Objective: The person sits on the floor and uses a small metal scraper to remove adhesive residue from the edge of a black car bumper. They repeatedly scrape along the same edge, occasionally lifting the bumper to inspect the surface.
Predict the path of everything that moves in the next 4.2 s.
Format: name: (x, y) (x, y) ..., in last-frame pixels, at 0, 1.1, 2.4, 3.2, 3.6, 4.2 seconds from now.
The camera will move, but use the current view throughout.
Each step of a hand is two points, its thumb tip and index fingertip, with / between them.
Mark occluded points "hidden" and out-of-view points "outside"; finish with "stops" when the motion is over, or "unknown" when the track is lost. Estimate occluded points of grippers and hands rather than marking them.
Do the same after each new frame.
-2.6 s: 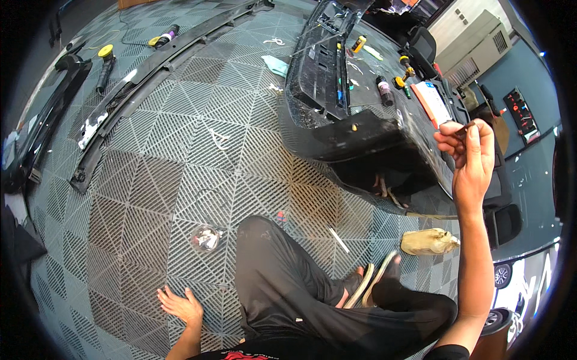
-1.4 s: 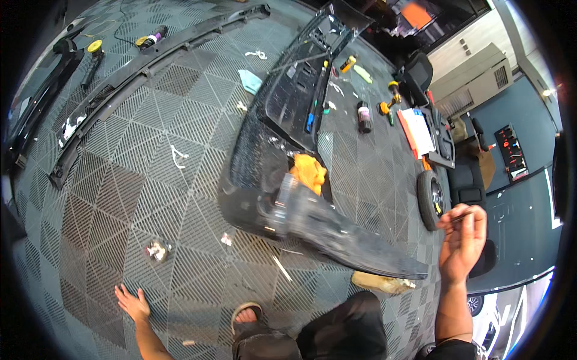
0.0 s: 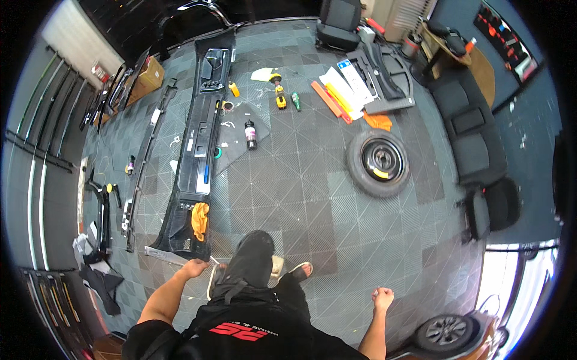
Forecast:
black car bumper: (200, 148) (200, 148) (200, 148) (200, 148) (200, 148) (210, 48)
left hand: (208, 265)/(205, 268) (265, 69)/(262, 75) (244, 35)/(236, 41) (214, 46)/(207, 47) (215, 37)/(205, 39) (215, 36)/(208, 42)
right hand: (380, 288)/(379, 290) (386, 84)/(385, 86) (288, 16)/(289, 17) (221, 46)/(220, 46) (225, 45)/(225, 45) (226, 46)/(226, 45)

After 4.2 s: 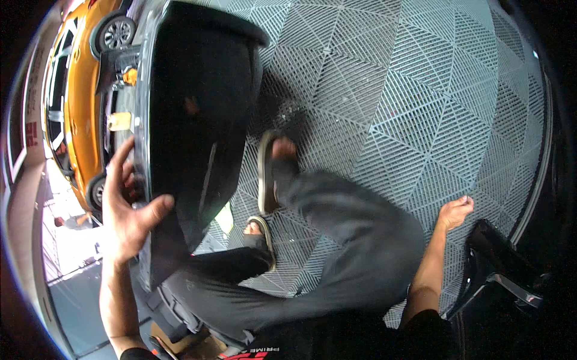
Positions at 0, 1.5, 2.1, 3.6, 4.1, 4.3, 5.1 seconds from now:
black car bumper: (185, 130) (171, 248) (172, 244) (148, 173) (148, 186) stops
small metal scraper blade: hidden hidden hidden (254, 79) (273, 109) (242, 125) (189, 146)
left hand: (173, 203)/(135, 139) (158, 279)/(146, 265) (213, 236)/(202, 225) (152, 237)/(150, 230) (150, 243)/(148, 235) (161, 245)/(157, 237) (166, 251)/(163, 247)
right hand: (464, 195)/(469, 198) (477, 179)/(477, 177) (392, 150)/(401, 135) (261, 84)/(255, 75) (284, 120)/(275, 99) (247, 134)/(242, 114) (198, 152)/(194, 139)

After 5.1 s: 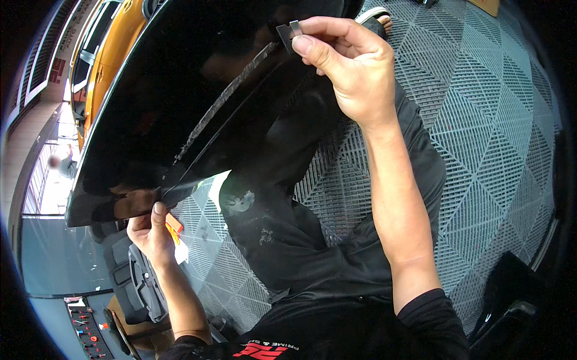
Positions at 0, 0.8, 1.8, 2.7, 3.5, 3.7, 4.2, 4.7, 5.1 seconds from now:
small metal scraper blade: (289, 34) (289, 30) (286, 32) (281, 34) (279, 35) (277, 36) (276, 38) (274, 40) (274, 42)
left hand: (159, 204)/(156, 199) (158, 207)/(155, 198) (160, 201)/(151, 186) (156, 201)/(143, 177) stops
right hand: (298, 45)/(298, 30) (297, 40)/(300, 27) (292, 43)/(297, 28) (286, 47)/(293, 33) (285, 46)/(291, 33) (284, 48)/(290, 35) (282, 48)/(288, 35) (280, 53)/(288, 44) (278, 56)/(286, 45)

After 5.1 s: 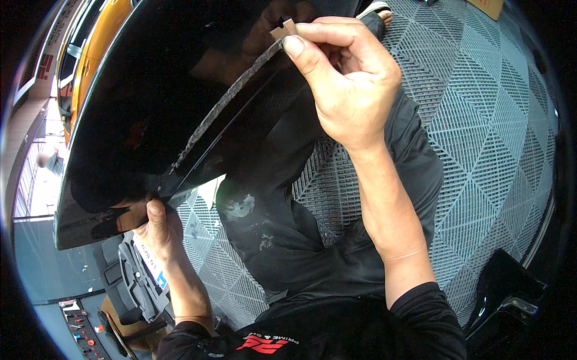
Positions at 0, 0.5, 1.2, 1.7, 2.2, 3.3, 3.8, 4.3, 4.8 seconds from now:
small metal scraper blade: (284, 31) (281, 33) (275, 38) (273, 41) (269, 45) (261, 54) (259, 56) (257, 58) (256, 61)
left hand: (154, 209)/(135, 182) (155, 208)/(136, 180) (154, 209)/(135, 181) (154, 207)/(137, 178) (155, 206)/(143, 181) stops
right hand: (288, 47)/(299, 36) (288, 46)/(296, 33) (281, 55)/(292, 43) (279, 55)/(290, 46) (275, 59)/(284, 45) (270, 65)/(280, 57) (269, 68)/(277, 60) (265, 72)/(273, 58) (263, 74)/(270, 60)

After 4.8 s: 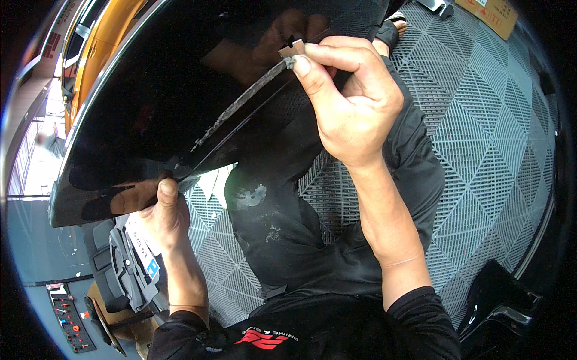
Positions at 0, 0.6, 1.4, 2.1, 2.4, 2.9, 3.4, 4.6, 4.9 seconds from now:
black car bumper: (189, 99) (189, 100) (189, 101) (188, 103) (189, 104) (187, 104) (188, 103) (183, 115) (182, 111)
small metal scraper blade: (292, 50) (290, 53) (285, 57) (279, 62) (276, 64) (273, 67) (269, 71) (260, 87) (258, 82)
left hand: (166, 189)/(154, 160) (166, 184)/(161, 171) (170, 186)/(147, 155) (170, 183)/(160, 169) (169, 184)/(160, 167) (169, 184)/(160, 166) (172, 184)/(149, 151) (173, 185)/(163, 175) (172, 182)/(166, 168)
right hand: (296, 64)/(307, 52) (298, 63)/(307, 57) (290, 69)/(302, 62) (285, 74)/(297, 65) (282, 77)/(292, 69) (278, 80)/(288, 72) (276, 83)/(285, 74) (268, 99)/(276, 89) (265, 94)/(273, 84)

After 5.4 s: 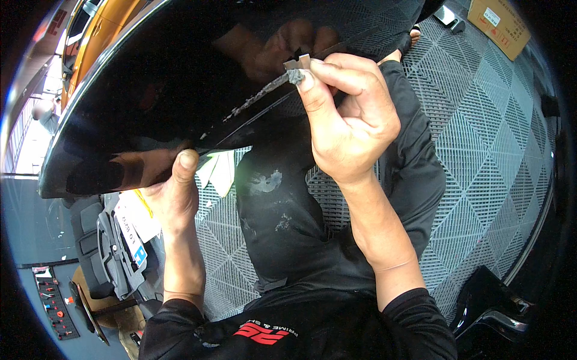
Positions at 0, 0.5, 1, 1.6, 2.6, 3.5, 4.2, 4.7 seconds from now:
black car bumper: (207, 83) (206, 84) (204, 85) (204, 84) (205, 89) (200, 88) (195, 92) (194, 94)
small metal scraper blade: (298, 65) (294, 66) (287, 69) (283, 72) (277, 81) (284, 75) stops
left hand: (190, 156)/(179, 142) (190, 153)/(178, 141) (190, 155)/(178, 138) (191, 153)/(185, 143) (192, 158)/(184, 147) (198, 149)/(188, 140) (201, 156)/(193, 146) (200, 152)/(192, 145)
right hand: (302, 77)/(315, 68) (299, 79)/(311, 72) (293, 82)/(305, 75) (288, 86)/(299, 78) (281, 95)/(293, 85) (292, 87)/(297, 74) stops

